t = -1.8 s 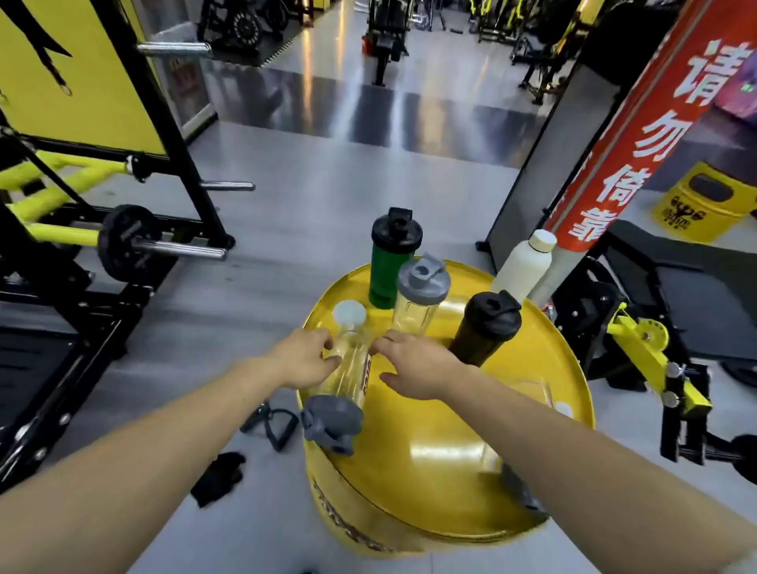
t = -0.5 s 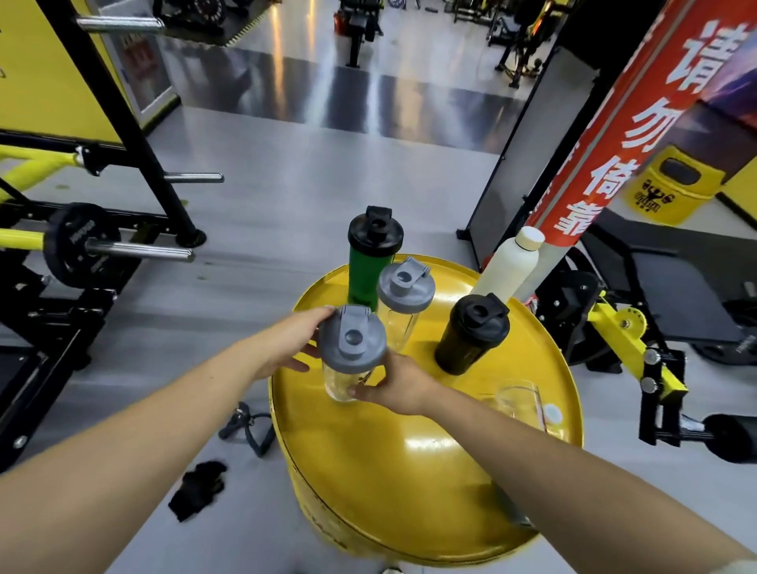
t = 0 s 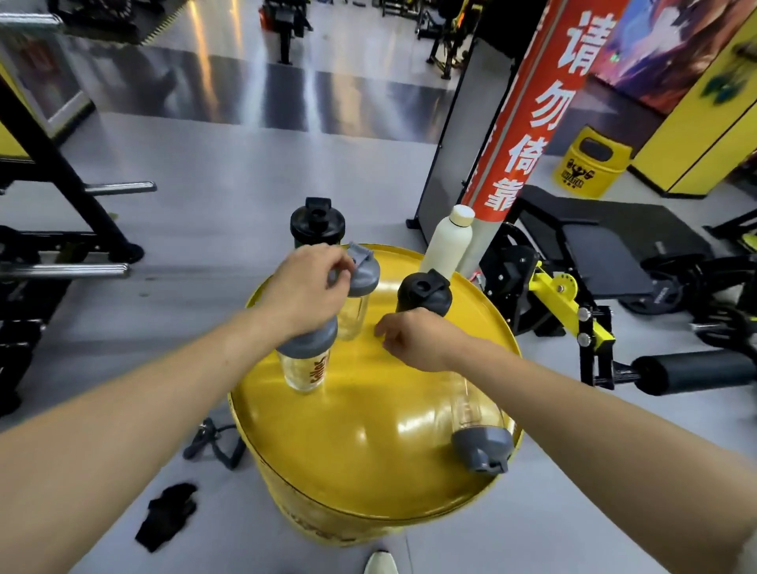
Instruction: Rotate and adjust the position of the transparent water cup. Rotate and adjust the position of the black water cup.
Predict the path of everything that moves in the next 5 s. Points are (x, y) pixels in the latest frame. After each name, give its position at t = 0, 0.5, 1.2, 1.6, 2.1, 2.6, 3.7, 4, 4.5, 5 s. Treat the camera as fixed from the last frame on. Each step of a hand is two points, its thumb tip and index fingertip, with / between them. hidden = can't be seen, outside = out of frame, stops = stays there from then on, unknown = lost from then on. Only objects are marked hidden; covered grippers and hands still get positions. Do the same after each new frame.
clear shaker cup with grey lid: (480, 426) (486, 419) (459, 367) (448, 361) (444, 360) (439, 363) stops
clear shaker cup with light grey lid: (356, 290) (356, 290) (356, 290) (356, 290) (356, 290) (356, 290) (356, 290) (353, 285) (393, 234) (391, 241)
left hand: (345, 271)/(350, 271) (459, 378)/(449, 374) (422, 349)/(428, 361) (416, 329)/(421, 344) (425, 314)/(425, 330) (417, 318)/(433, 323) (348, 239)/(345, 235) (344, 259)/(341, 264) (380, 218)/(387, 220) (378, 224)/(380, 220)
right hand: (388, 343)/(378, 336) (500, 399)/(457, 381) (461, 401)/(448, 343) (442, 403)/(436, 348) (439, 394)/(434, 337) (463, 379)/(449, 340) (391, 261)/(388, 234) (352, 297)/(361, 255) (394, 248)/(397, 194) (387, 253)/(394, 200)

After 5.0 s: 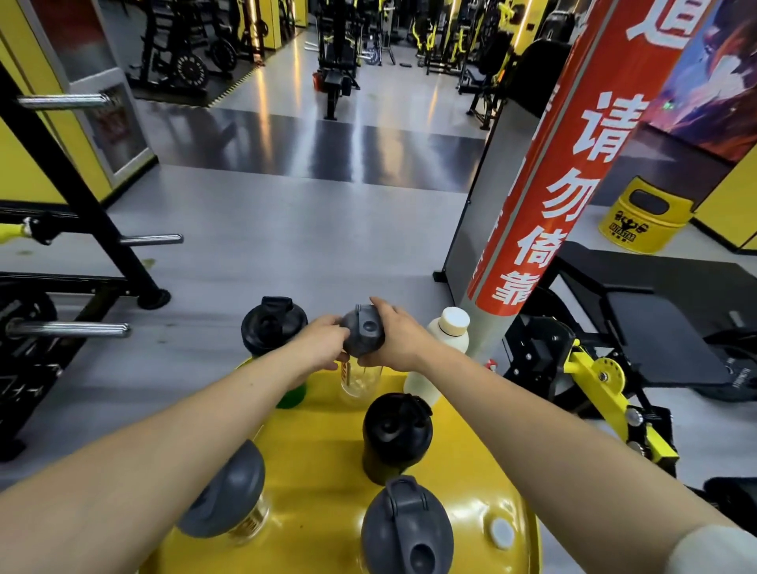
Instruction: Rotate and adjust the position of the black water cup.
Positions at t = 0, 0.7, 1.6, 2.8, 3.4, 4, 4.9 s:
clear shaker cup with grey lid: (231, 497) (231, 497) (254, 447) (264, 452) stops
clear shaker cup with grey lid: (406, 535) (406, 535) (406, 535) (406, 535) (406, 535) (393, 548) (454, 435)
black shaker cup: (395, 437) (395, 437) (395, 437) (361, 438) (362, 439) (365, 434) (367, 433)
left hand: (346, 329)/(351, 322) (291, 351)/(293, 364) (224, 396)/(235, 414) (312, 368)/(308, 382) (362, 418)/(364, 396) (368, 410)/(368, 398) (373, 415)/(370, 401)
right hand: (357, 363)/(375, 295) (333, 362)/(332, 350) (279, 450)/(271, 386) (355, 457)/(372, 390) (367, 439)/(379, 385) outside/(374, 488) (450, 430)/(446, 376)

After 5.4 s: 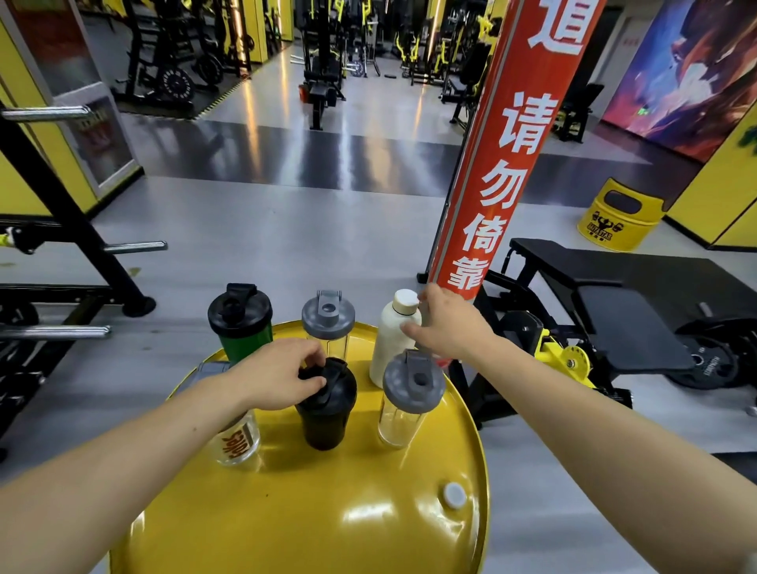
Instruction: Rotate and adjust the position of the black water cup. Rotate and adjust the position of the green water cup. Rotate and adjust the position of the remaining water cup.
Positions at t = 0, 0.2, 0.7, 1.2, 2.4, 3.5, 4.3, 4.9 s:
clear shaker cup with grey lid: (233, 432) (233, 432) (233, 432) (233, 432) (233, 432) (233, 432) (206, 416) (206, 411)
left hand: (328, 378)/(326, 363) (328, 378)/(326, 363) (327, 377)/(325, 362) (278, 301)/(273, 294) (188, 276)/(222, 304) (158, 338)/(192, 384) (160, 345)/(197, 391) (195, 303)/(216, 322)
right hand: (402, 322)/(420, 296) (389, 334)/(405, 282) (388, 324)/(403, 287) (337, 266)/(344, 246) (270, 291)/(261, 306) (257, 336)/(265, 360) (240, 352)/(242, 376) (295, 308)/(286, 333)

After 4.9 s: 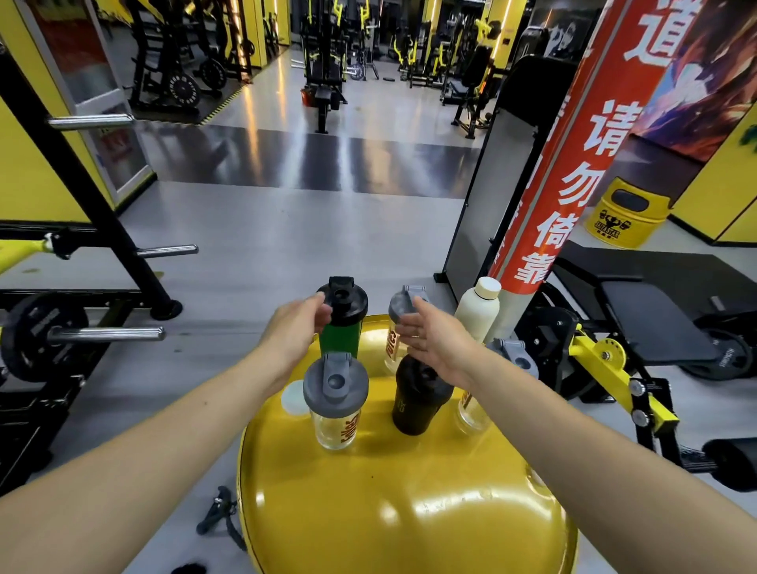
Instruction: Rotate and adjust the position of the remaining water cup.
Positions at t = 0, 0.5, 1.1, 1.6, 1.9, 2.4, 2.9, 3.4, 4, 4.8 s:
black shaker cup: (420, 396) (420, 396) (420, 396) (420, 396) (420, 396) (421, 392) (419, 394) (424, 397) (436, 400) (438, 396)
left hand: (319, 297)/(335, 314) (399, 274)/(396, 294) (397, 272)/(406, 300) (394, 275)/(392, 300) (399, 289)/(385, 311) (406, 318)/(402, 348) (399, 332)/(391, 358) (405, 333)/(395, 358) (460, 308)/(432, 320) (456, 395)/(429, 358)
right hand: (412, 300)/(394, 324) (459, 270)/(446, 291) (447, 280)/(434, 298) (444, 281)/(435, 299) (448, 294)/(442, 309) (455, 340)/(446, 356) (455, 347)/(444, 362) (457, 350)/(443, 365) (508, 307)/(490, 318) (530, 316)/(522, 324)

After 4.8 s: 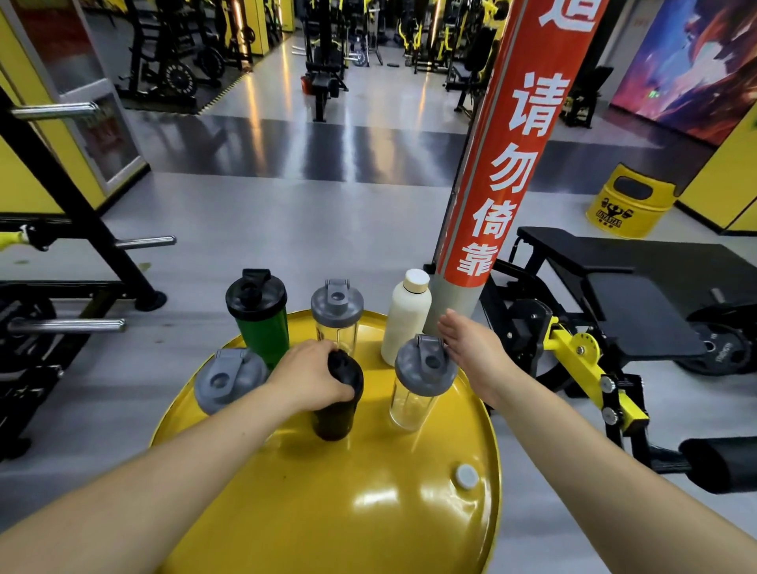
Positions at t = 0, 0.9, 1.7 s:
black shaker cup: (337, 396) (329, 378) (329, 378)
left hand: (358, 395)/(341, 356) (401, 330)/(421, 348) (391, 327)/(389, 347)
right hand: (444, 311)/(436, 320) (456, 347)/(440, 350) (454, 344)/(444, 350)

